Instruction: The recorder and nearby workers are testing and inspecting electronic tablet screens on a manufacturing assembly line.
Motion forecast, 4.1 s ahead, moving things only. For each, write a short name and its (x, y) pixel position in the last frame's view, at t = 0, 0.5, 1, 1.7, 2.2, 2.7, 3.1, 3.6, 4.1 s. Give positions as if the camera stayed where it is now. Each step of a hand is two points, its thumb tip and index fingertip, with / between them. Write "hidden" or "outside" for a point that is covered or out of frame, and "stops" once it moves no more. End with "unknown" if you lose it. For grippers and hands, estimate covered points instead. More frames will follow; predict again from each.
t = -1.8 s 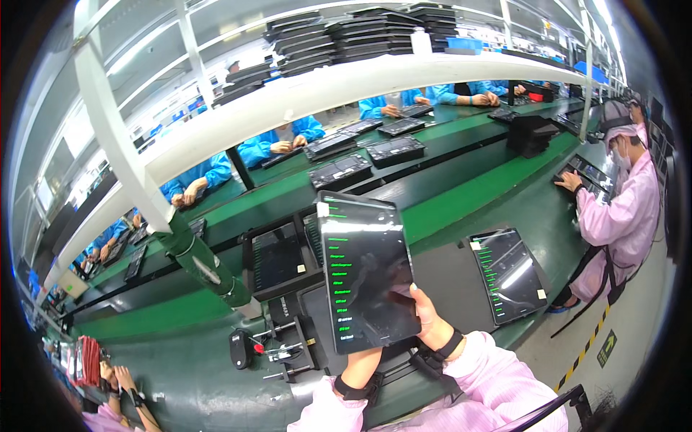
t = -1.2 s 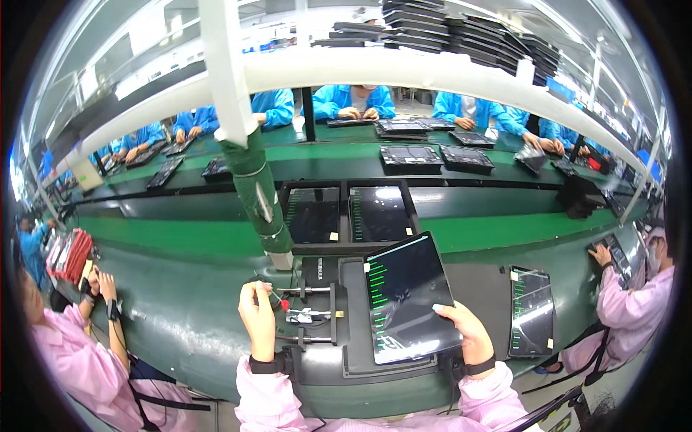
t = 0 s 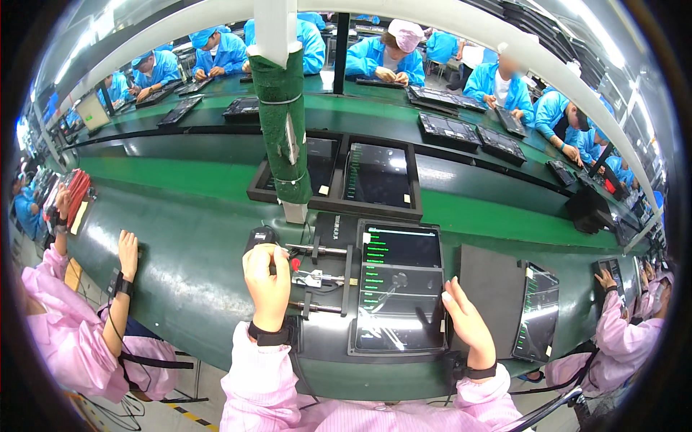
left hand: (277, 251)/(281, 257) (298, 255)/(291, 238) (331, 272)/(326, 243) (273, 257)/(254, 235) (268, 256)/(254, 235) (309, 278)/(311, 259) (307, 266)/(303, 261) (256, 253)/(256, 240) (263, 253)/(267, 244)
right hand: (444, 297)/(452, 280) (435, 325)/(455, 271) (419, 356)/(442, 285) (435, 315)/(448, 280) (433, 315)/(446, 282) (434, 322)/(439, 292) (480, 294)/(459, 291) (435, 302)/(432, 292) (434, 291)/(445, 262)

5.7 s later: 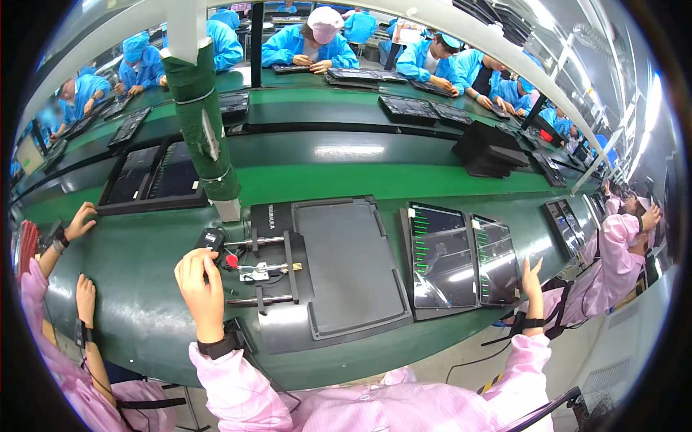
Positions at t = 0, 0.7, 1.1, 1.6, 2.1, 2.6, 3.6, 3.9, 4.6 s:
black tablet with green test menu: (495, 260) (501, 258) (512, 238) (434, 235) (397, 237) (388, 224) (357, 260) (351, 262) (349, 263)
sliding toggle clamp with red handle: (257, 270) (257, 270) (257, 270) (257, 270) (257, 270) (257, 270) (257, 270) (257, 270) (279, 269)
left hand: (207, 260)/(212, 258) (207, 261)/(211, 261) (307, 318)/(309, 302) (380, 342)/(373, 339) (392, 318)/(397, 317) (336, 284)/(329, 287) (228, 252)/(227, 253) (228, 253)/(218, 242) (283, 274)/(279, 267)
right hand: (525, 258)/(538, 258) (535, 259)/(518, 262) (544, 239)/(528, 241) (500, 259)/(462, 248) (466, 267)/(427, 248) (461, 239)/(429, 238) (412, 243)/(397, 242) (417, 248)/(415, 235) (402, 272)/(404, 242)

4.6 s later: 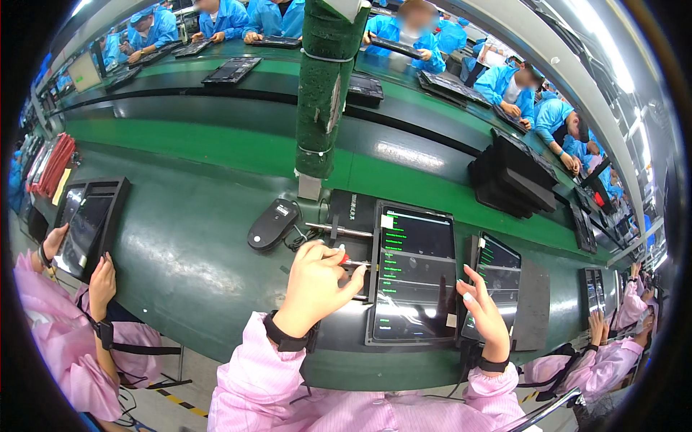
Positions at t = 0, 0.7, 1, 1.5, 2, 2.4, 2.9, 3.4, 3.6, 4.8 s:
black tablet with green test menu: (415, 274) (415, 274) (415, 274) (415, 274) (415, 274) (415, 274) (417, 274) (426, 271) (450, 278) (529, 308)
sliding toggle clamp with red handle: (348, 262) (343, 262) (344, 262) (338, 260) (338, 260) (338, 260) (336, 257) (330, 263) stops
left hand: (356, 270)/(352, 262) (346, 259)/(342, 258) (343, 254)/(337, 259) (284, 235)/(277, 213) (282, 234)/(276, 211) (293, 232)/(289, 209) (338, 254)/(330, 248) (302, 230)/(304, 239) (312, 244)/(324, 236) (380, 319)/(386, 342)
right hand: (461, 297)/(469, 268) (452, 295)/(465, 270) (454, 294)/(465, 271) (452, 295)/(463, 273) (451, 295)/(460, 275) (453, 294)/(465, 272) (470, 290)/(471, 282) (447, 302)/(452, 272) (465, 326)/(465, 285) (553, 322)/(542, 317)

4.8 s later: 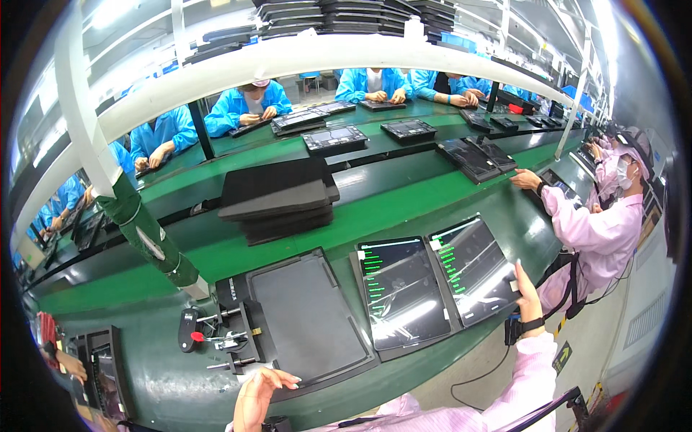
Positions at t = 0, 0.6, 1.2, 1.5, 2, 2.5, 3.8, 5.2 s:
black tablet with green test menu: (403, 293) (403, 293) (364, 219) (344, 192) (221, 229) stops
black tablet with green test menu: (474, 270) (467, 270) (421, 204) (395, 181) (292, 212) stops
black foam tray: (441, 283) (438, 283) (397, 214) (373, 189) (257, 225) stops
left hand: (259, 372)/(281, 387) (236, 376)/(256, 383) (274, 404)/(292, 399) (305, 363)/(328, 364) (343, 354)/(357, 365) (324, 351)/(339, 357) (321, 354)/(336, 359) unknown
right hand: (517, 261)/(503, 263) (441, 349)/(492, 304) (397, 257)/(440, 217) (366, 225)/(399, 193) (367, 260)/(347, 280) (333, 332)/(335, 330) stops

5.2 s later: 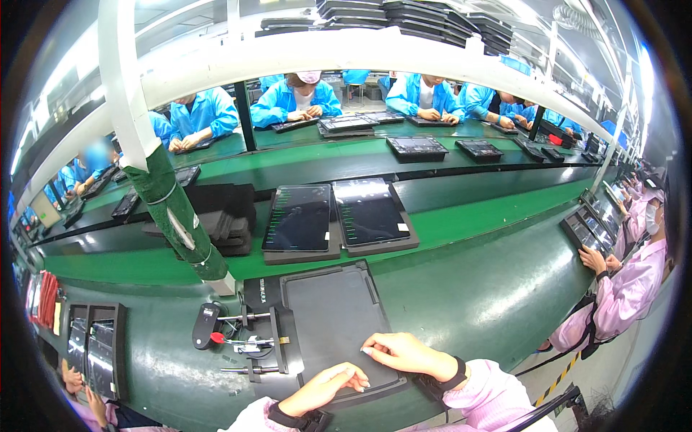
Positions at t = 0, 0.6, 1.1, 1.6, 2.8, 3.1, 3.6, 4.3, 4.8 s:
right hand: (367, 354)/(367, 348) (368, 355)/(367, 349) (368, 354)/(367, 349) (367, 355)/(367, 349) (382, 347)/(379, 346) stops

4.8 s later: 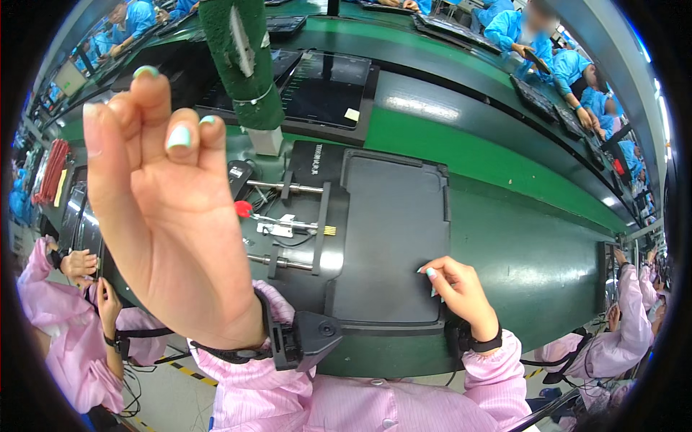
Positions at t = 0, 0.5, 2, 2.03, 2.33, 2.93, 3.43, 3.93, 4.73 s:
right hand: (428, 272)/(423, 270) (429, 272)/(425, 271) (431, 264)/(427, 267) (431, 264)/(426, 267) (430, 265)/(427, 267) (428, 268)/(425, 267) (428, 268)/(426, 267) (429, 268)/(427, 267) (440, 264)/(437, 260)

